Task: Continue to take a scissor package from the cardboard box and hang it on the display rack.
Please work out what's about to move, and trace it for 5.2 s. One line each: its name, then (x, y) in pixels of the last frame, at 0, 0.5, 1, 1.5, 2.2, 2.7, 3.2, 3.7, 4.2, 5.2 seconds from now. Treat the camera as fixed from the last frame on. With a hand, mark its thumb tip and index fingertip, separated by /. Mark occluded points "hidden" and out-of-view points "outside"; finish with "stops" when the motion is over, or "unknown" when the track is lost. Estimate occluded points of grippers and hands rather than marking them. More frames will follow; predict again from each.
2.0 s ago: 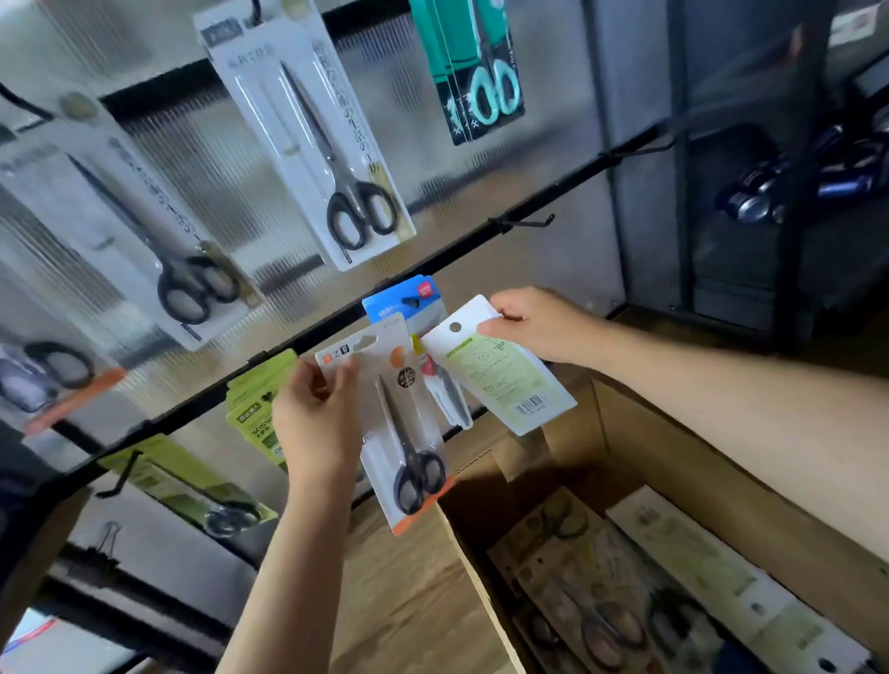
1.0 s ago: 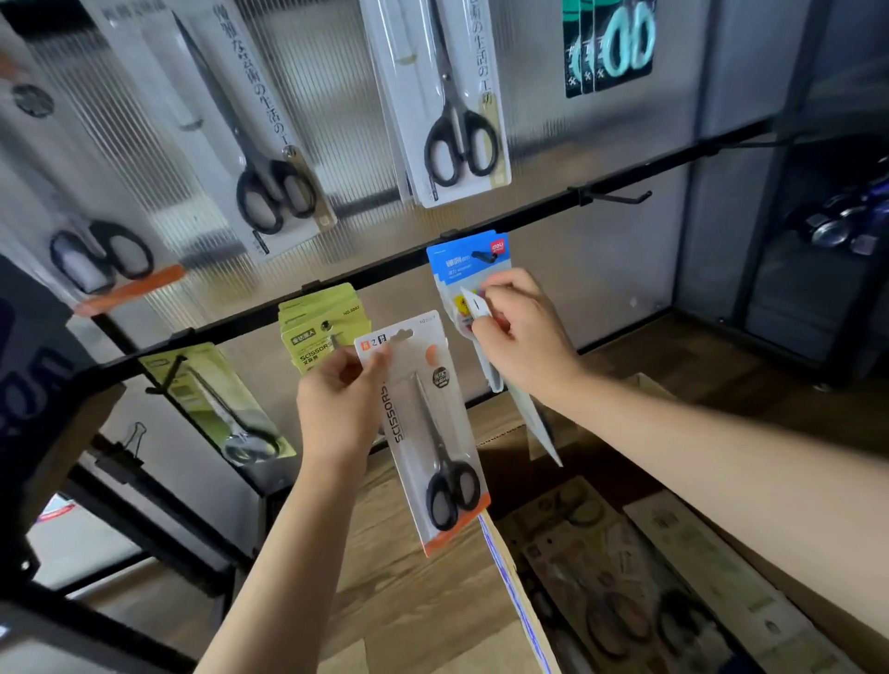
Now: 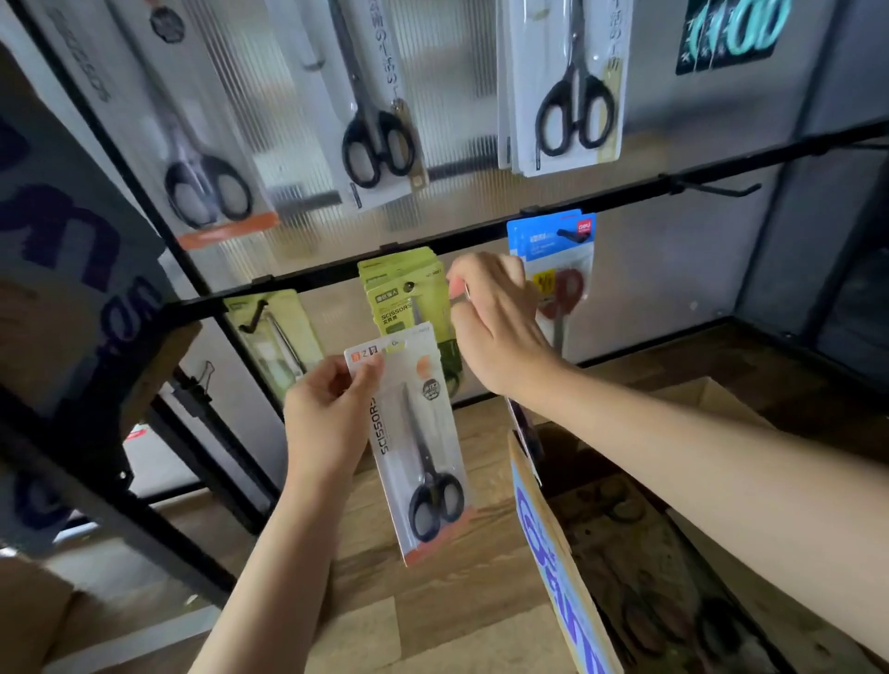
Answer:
white and orange package of black scissors: (413, 442) (339, 451) (255, 506) (269, 533) (226, 535) (250, 511) (292, 435) (185, 260) (55, 56) (136, 92)
green package of black scissors: (511, 403) (404, 384) (275, 391) (273, 388) (272, 400) (281, 363) (292, 366) stops
left hand: (373, 352)/(380, 369) (293, 368)/(301, 390) (204, 422)/(210, 461) (234, 476)/(236, 501) (177, 490)/(177, 528) (207, 451)/(209, 482) (250, 361)/(252, 399) (47, 97)/(80, 147) outside outside
right hand: (468, 305)/(454, 297) (320, 306)/(376, 304) (258, 318)/(217, 319) (204, 322)/(191, 315) (205, 323)/(197, 314) (245, 305)/(238, 300) (317, 295)/(308, 274) (311, 247)/(304, 245) (287, 237)/(286, 239) (315, 253)/(330, 254)

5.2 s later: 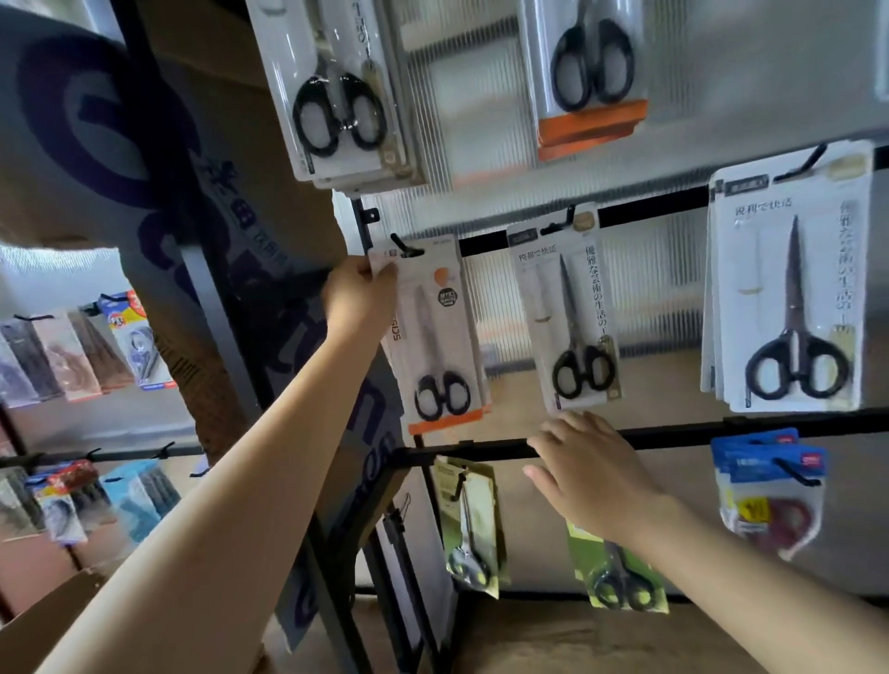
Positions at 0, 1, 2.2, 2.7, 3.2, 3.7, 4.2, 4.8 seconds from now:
white and orange package of black scissors: (428, 333) (440, 316) stops
left hand: (386, 261)/(388, 273) outside outside outside outside outside outside outside
right hand: (522, 457)/(530, 450) outside outside outside outside outside outside outside

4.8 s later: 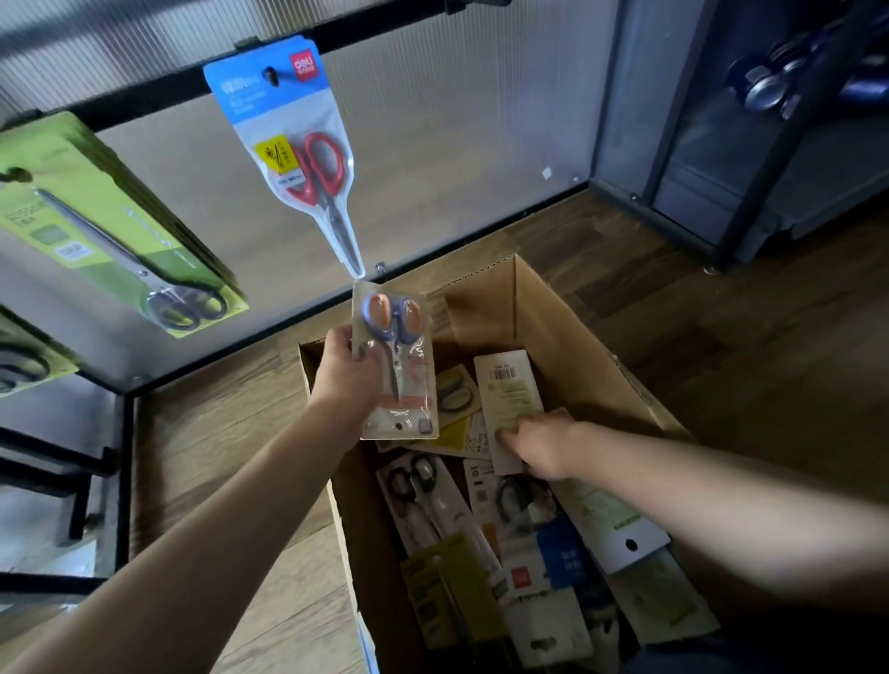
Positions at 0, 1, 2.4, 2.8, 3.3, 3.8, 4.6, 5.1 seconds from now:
beige package of blue and orange scissors: (394, 361) (390, 359) hidden hidden outside outside outside (554, 84)
green package of black scissors: (511, 410) (510, 404) outside outside (21, 345) (55, 328) outside outside
left hand: (378, 344)/(367, 329) (364, 324)/(366, 320) unknown
right hand: (531, 466)/(506, 436) (520, 452)/(473, 449) outside outside outside outside (264, 120)/(258, 108) (583, 195)/(587, 173)

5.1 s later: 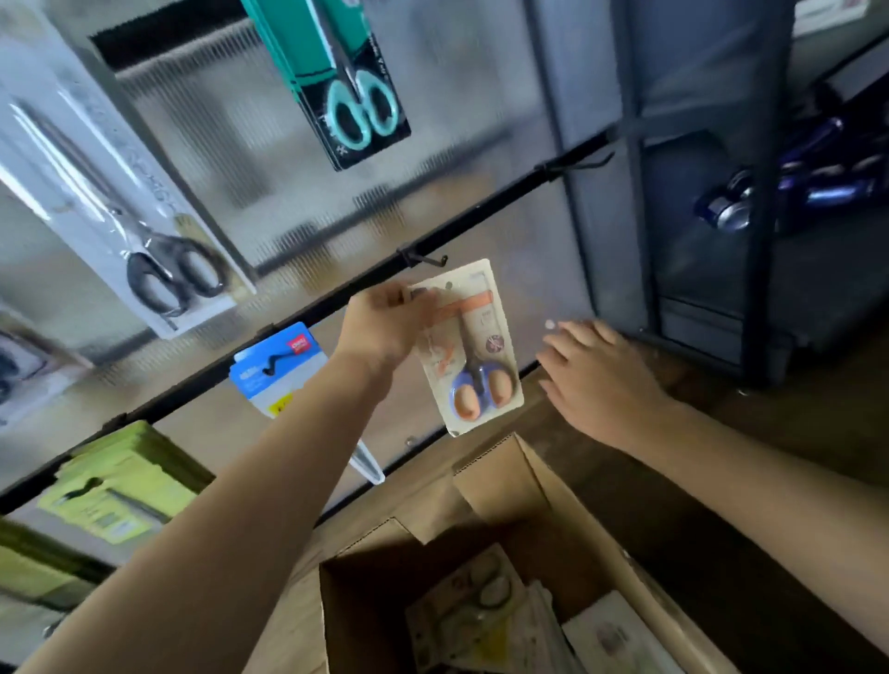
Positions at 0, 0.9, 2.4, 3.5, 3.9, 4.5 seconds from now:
beige package of blue and orange scissors: (467, 347) (479, 316) (453, 313) stops
green package of black scissors: (625, 642) (625, 642) (625, 642) (625, 642) outside outside
left hand: (439, 298)/(439, 309) (438, 266)/(443, 267) (443, 471)/(437, 481) (457, 617)/(402, 583) (456, 605)/(394, 576) (444, 595)/(393, 565)
right hand: (551, 383)/(551, 362) (561, 405)/(566, 393) (498, 527)/(489, 515) outside outside outside

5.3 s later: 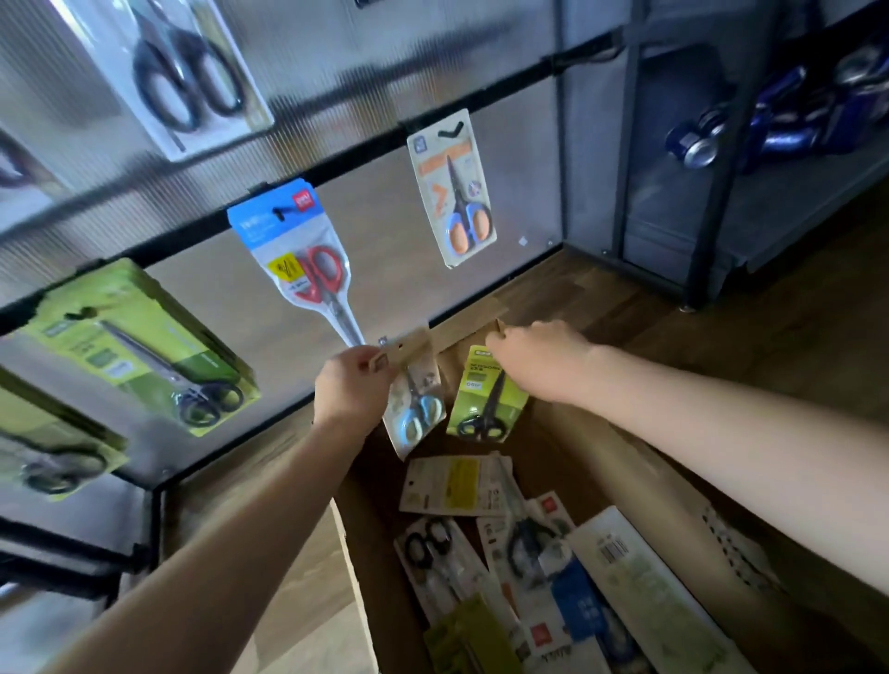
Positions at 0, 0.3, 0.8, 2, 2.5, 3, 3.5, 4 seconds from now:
beige package of light blue scissors: (410, 393) (372, 348) (333, 343) (463, 199) (455, 189) (460, 194) stops
green package of black scissors: (490, 393) (448, 363) (443, 358) (517, 311) (501, 316) (427, 354) (175, 371) outside
left hand: (389, 361)/(393, 358) (341, 308)/(344, 322) (292, 287)/(298, 285) (442, 128)/(438, 138) (425, 166)/(417, 171) (346, 322)/(338, 320) (77, 469)/(72, 466) (2, 606)/(13, 585)
right hand: (521, 343)/(497, 335) (479, 310)/(469, 315) (451, 283)/(440, 297) (531, 253)/(528, 262) (509, 261)/(510, 269) (401, 295)/(421, 304) (128, 307)/(122, 318) outside

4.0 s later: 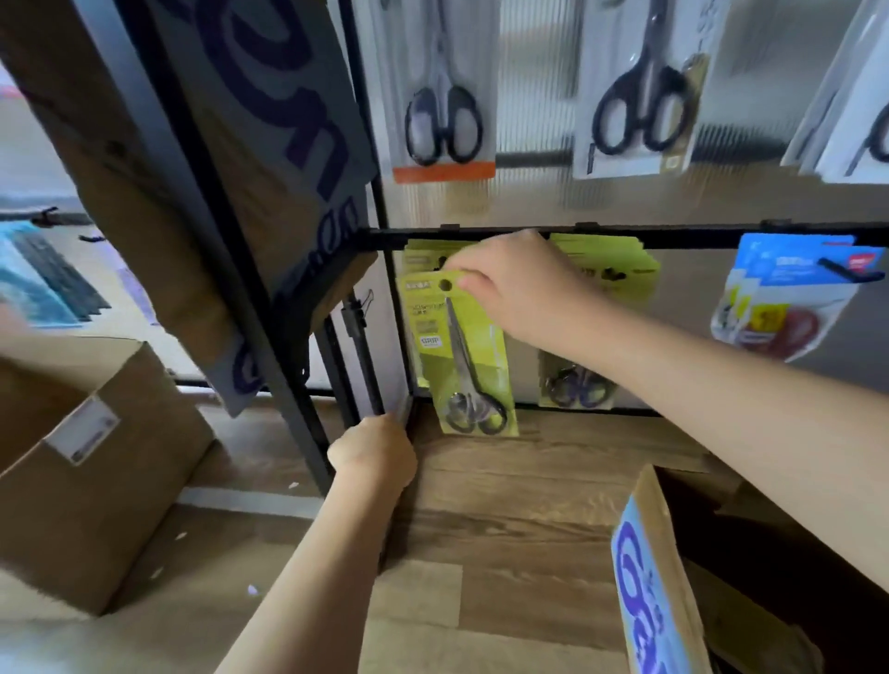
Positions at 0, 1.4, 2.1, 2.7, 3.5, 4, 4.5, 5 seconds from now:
green package of black scissors: (458, 354) (453, 328) hidden hidden hidden hidden hidden hidden
beige package of blue and orange scissors with yellow sticker: (729, 624) (729, 624) (729, 624) (742, 626) (841, 638) (820, 566) (823, 561) outside
left hand: (386, 448)/(384, 432) (701, 475)/(698, 459) (701, 595)/(687, 571) (712, 609)/(662, 547) (773, 575)/(809, 584) (805, 548)/(789, 533) (810, 487)/(792, 493) outside/(858, 433)
right hand: (458, 271)/(449, 283) (809, 509)/(789, 498) outside outside outside outside outside outside

